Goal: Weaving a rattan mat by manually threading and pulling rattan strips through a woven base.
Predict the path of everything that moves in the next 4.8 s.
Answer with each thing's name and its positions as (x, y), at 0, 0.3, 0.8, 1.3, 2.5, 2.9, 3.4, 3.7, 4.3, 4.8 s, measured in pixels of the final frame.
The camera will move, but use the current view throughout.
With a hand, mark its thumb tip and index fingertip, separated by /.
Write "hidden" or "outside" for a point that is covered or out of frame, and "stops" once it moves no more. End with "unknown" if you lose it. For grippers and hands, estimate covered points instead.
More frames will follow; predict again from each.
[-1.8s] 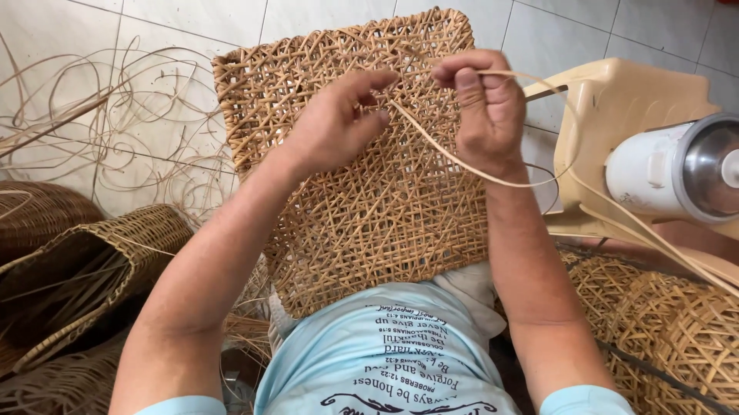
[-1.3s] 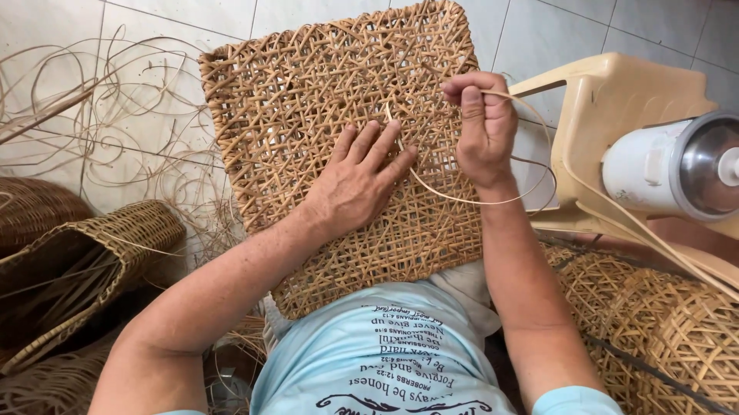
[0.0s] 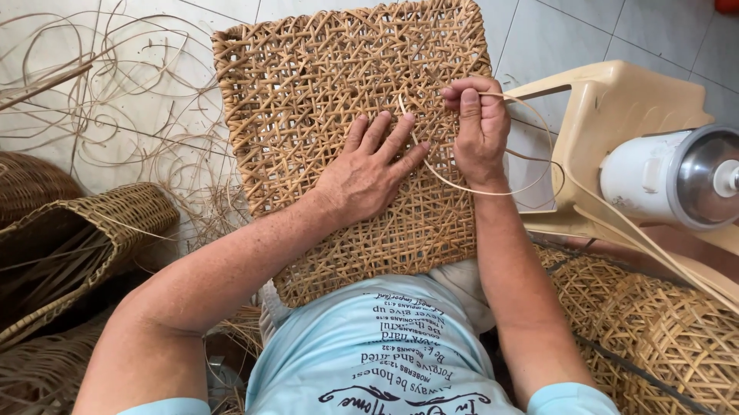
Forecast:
long thin rattan strip: (497, 193) (490, 184) (488, 183) (490, 187) (406, 163) (437, 153) (467, 143) (472, 139) (462, 150) (406, 143)
left hand: (390, 179)/(423, 142) (404, 180)/(423, 141) (403, 180)/(424, 141) (402, 180)/(424, 141) (408, 176)/(426, 135) (406, 174)/(428, 135) (403, 174)/(427, 134) (403, 176)/(425, 134) (399, 171)/(424, 129) (373, 121)/(382, 73)
right hand: (469, 89)/(450, 87) (457, 82)/(445, 83) (455, 82)/(442, 83) (455, 82)/(440, 79) (356, 63)/(372, 73) (398, 57)/(400, 71) (415, 55)/(407, 70) (413, 61)/(402, 75) (419, 73)/(412, 75) (413, 77)/(406, 79)

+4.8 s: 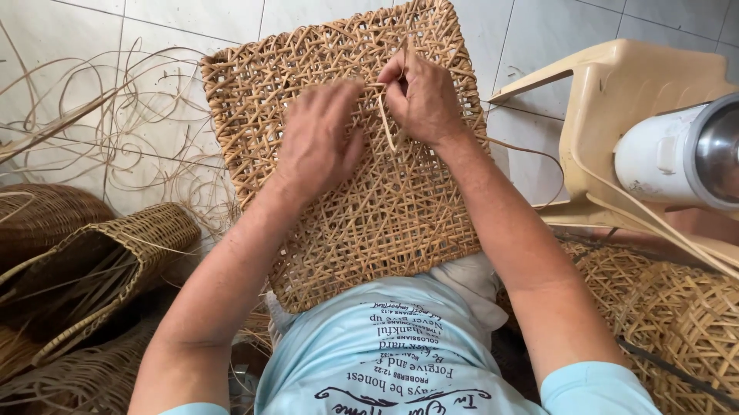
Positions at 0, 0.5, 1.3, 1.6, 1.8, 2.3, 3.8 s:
long thin rattan strip: (393, 145) (389, 135) (292, 64) (304, 64) (383, 92) (383, 102) (348, 63)
left hand: (355, 125)/(359, 80) (337, 67)/(334, 76) outside outside (334, 81)/(325, 41) (318, 67)/(303, 79) (310, 35)/(287, 41)
right hand: (394, 81)/(387, 83) (396, 84)/(379, 62) (378, 82)/(375, 87) (375, 80)/(374, 87) (376, 80)/(376, 86) (374, 87)/(372, 88) (423, 54)/(413, 36)

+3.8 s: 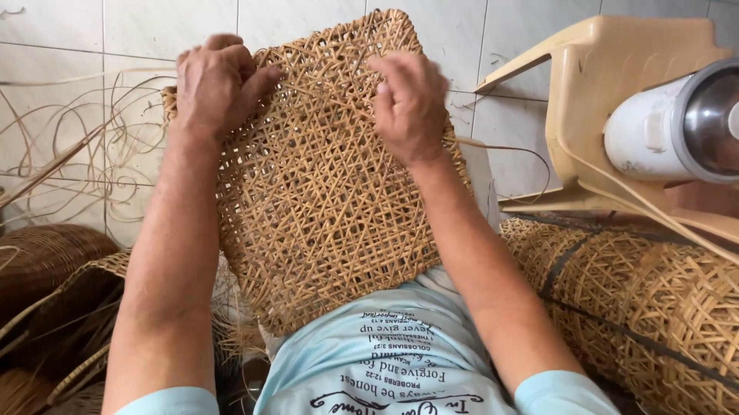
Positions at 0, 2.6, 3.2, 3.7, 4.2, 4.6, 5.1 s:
square woven rattan mat: (321, 175) (414, 135) (408, 140) (428, 158) (427, 187) (408, 180) (416, 167)
long thin rattan strip: (318, 92) (179, 32) (172, 33) (168, 46) (377, 91) (493, 182) (325, 253)
left hand: (277, 72)/(257, 81) (317, 54)/(302, 63) (331, 50)/(318, 57) (358, 82)/(335, 85) (356, 96)/(339, 45) (338, 98)/(347, 40) (326, 94)/(335, 51)

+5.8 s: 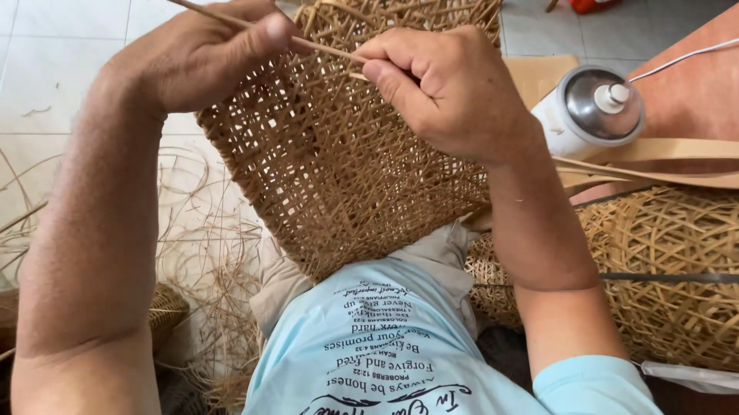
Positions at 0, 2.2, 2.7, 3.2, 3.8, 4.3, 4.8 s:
square woven rattan mat: (356, 129) (343, 136) (341, 132) stops
long thin rattan strip: (335, 52) (470, 179) (476, 146) (430, 97) (456, 137) (438, 109) (394, 64)
left hand: (276, 27)/(303, 52) (376, 123)/(289, 2) unknown
right hand: (370, 66)/(357, 73) (439, 86)/(425, 82) (394, 61)/(392, 81) (356, 12)/(341, 26) (349, 65)/(356, 80) (348, 48)/(348, 70) (341, 43)/(347, 69)

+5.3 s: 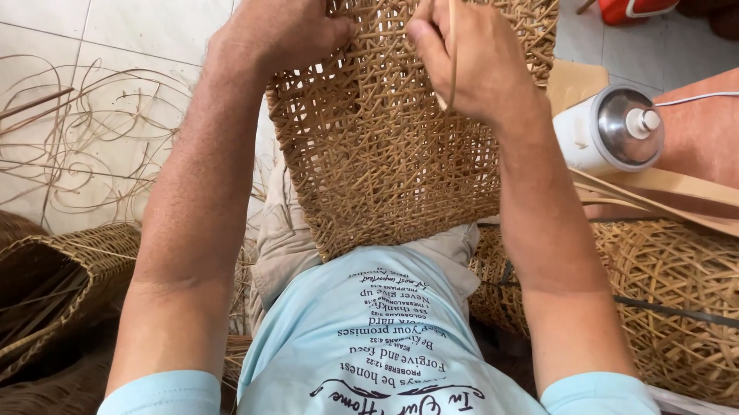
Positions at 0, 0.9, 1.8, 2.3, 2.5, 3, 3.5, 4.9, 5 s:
square woven rattan mat: (398, 98) (375, 120) (376, 106) (373, 105) (371, 109) (376, 117) (357, 94) stops
long thin rattan strip: (453, 69) (383, 144) (411, 141) (399, 123) (361, 150) (364, 168) (449, 127) (464, 75) (458, 96)
left hand: (344, 32)/(342, 16) (299, 52)/(312, 21) (323, 46)/(347, 33) (323, 49)/(347, 37) (338, 45)/(345, 45) (343, 54)/(354, 46) (353, 7)/(364, 19) (386, 105)/(393, 41) (401, 134)/(410, 83)
right hand: (420, 25)/(423, 42) (368, 66)/(364, 71) (372, 56)/(365, 54) (369, 55)/(363, 53) (357, 76)/(351, 71) (358, 83)/(356, 84) (380, 39)/(374, 33) outside outside/(392, 3)

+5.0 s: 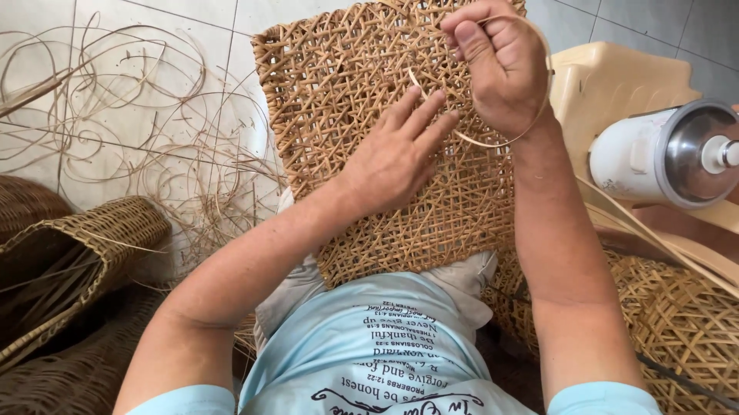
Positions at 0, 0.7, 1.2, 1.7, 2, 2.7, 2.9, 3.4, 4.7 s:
long thin rattan strip: (508, 143) (486, 82) (488, 66) (499, 74) (491, 75) (476, 61) (458, 60) (437, 60) (434, 61)
left hand: (435, 161)/(451, 108) (431, 165)/(448, 117) (431, 165)/(449, 117) (433, 168)/(452, 119) (428, 164)/(451, 118) (429, 163)/(460, 113) (430, 164)/(461, 110) (433, 159)/(463, 105) (435, 159)/(462, 97)
right hand: (459, 27)/(445, 30) (421, 39)/(415, 53) (422, 18)/(419, 35) (433, 29)/(428, 44) (427, 31)/(426, 47) (413, 20)/(417, 44) (399, 23)/(412, 45) (390, 29)/(401, 39) (396, 37)/(406, 53)

